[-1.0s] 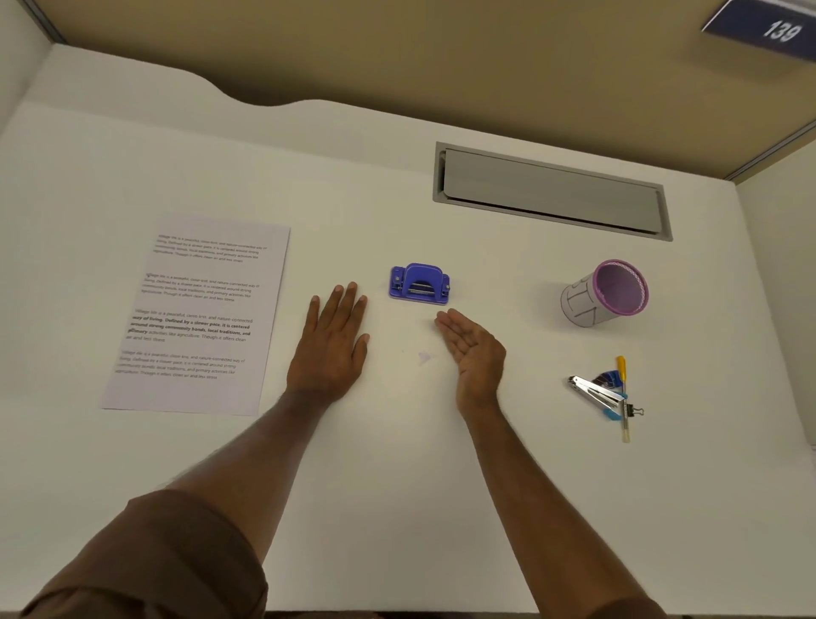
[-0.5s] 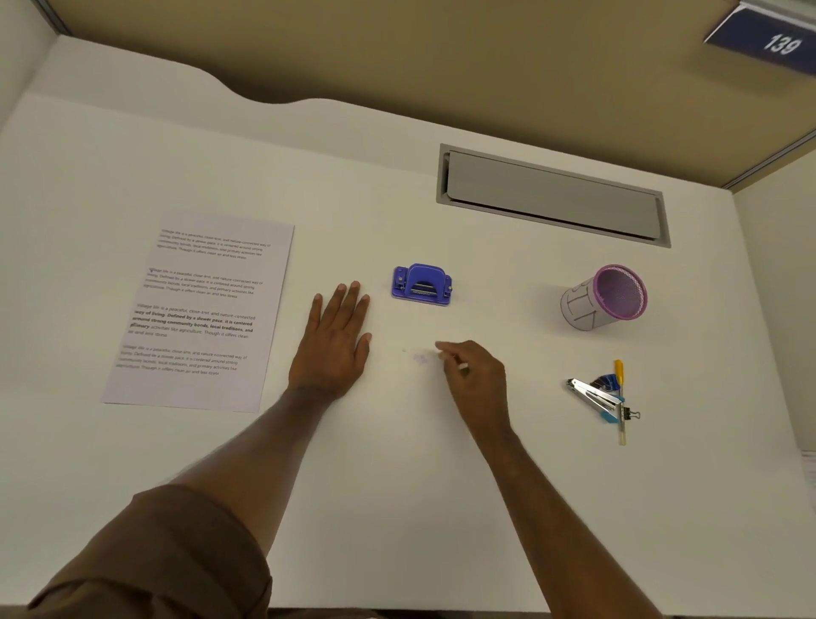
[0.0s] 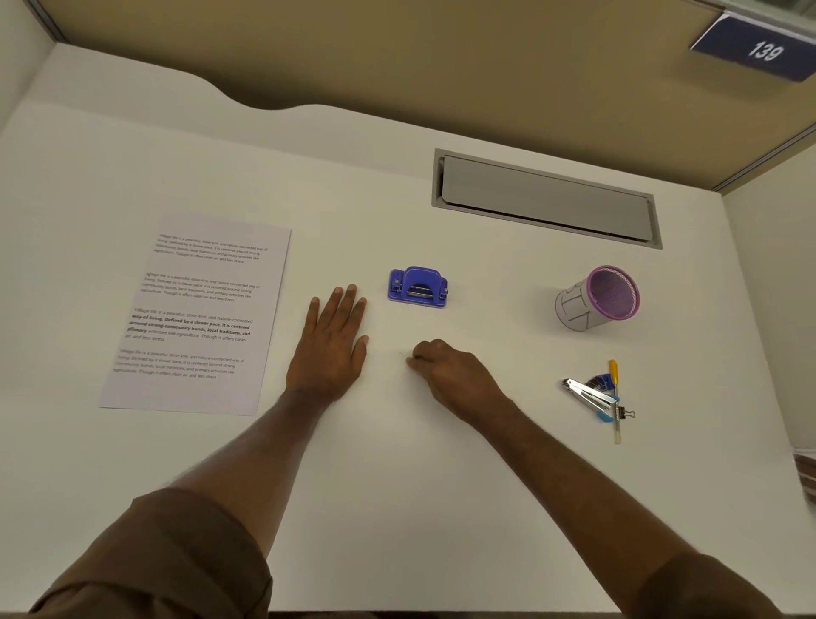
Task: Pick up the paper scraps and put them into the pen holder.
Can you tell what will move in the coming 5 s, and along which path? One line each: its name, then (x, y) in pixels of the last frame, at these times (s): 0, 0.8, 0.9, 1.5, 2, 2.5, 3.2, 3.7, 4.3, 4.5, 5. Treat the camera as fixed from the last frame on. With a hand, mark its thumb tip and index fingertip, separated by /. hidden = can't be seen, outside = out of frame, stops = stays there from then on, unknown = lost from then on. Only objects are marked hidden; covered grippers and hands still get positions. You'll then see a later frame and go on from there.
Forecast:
small white paper scraps: hidden hidden hidden (426, 364) (426, 364) (426, 364) (426, 364) hidden hidden hidden (616, 292)
right hand: (428, 370)/(417, 358) (430, 354)/(423, 345) (443, 339)/(449, 329) (639, 281)/(627, 276) (640, 282)/(631, 269) (400, 382)/(398, 345) (446, 384)/(438, 374) (428, 367)/(426, 353) (449, 347)/(438, 348) (522, 288)/(512, 287) (636, 291)/(626, 293)

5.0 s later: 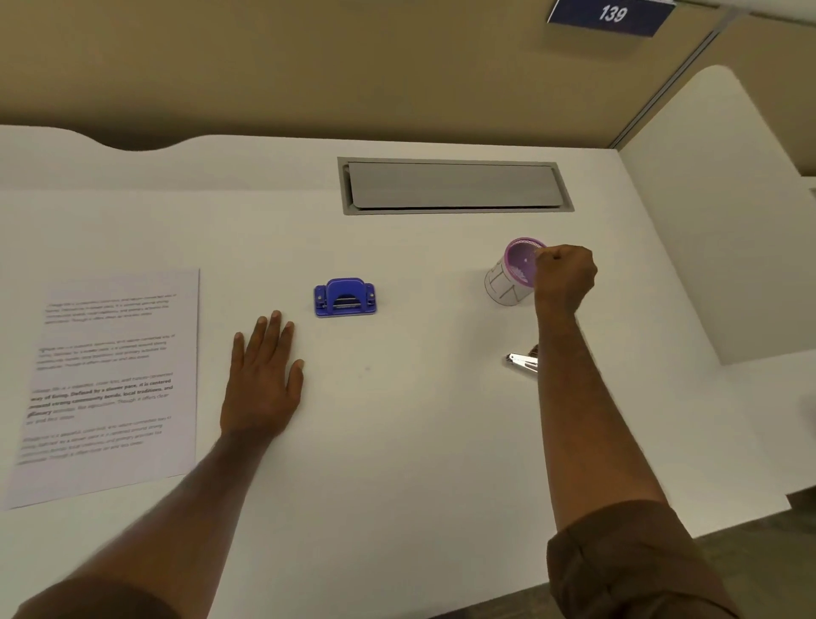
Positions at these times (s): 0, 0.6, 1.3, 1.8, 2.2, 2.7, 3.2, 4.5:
right hand: (548, 256)/(541, 260) (392, 354)/(388, 360) (368, 370)/(370, 378) (410, 336)/(404, 337) (547, 252)/(537, 253) (550, 259)/(540, 258) (375, 368)/(373, 374) (512, 258)/(504, 263)

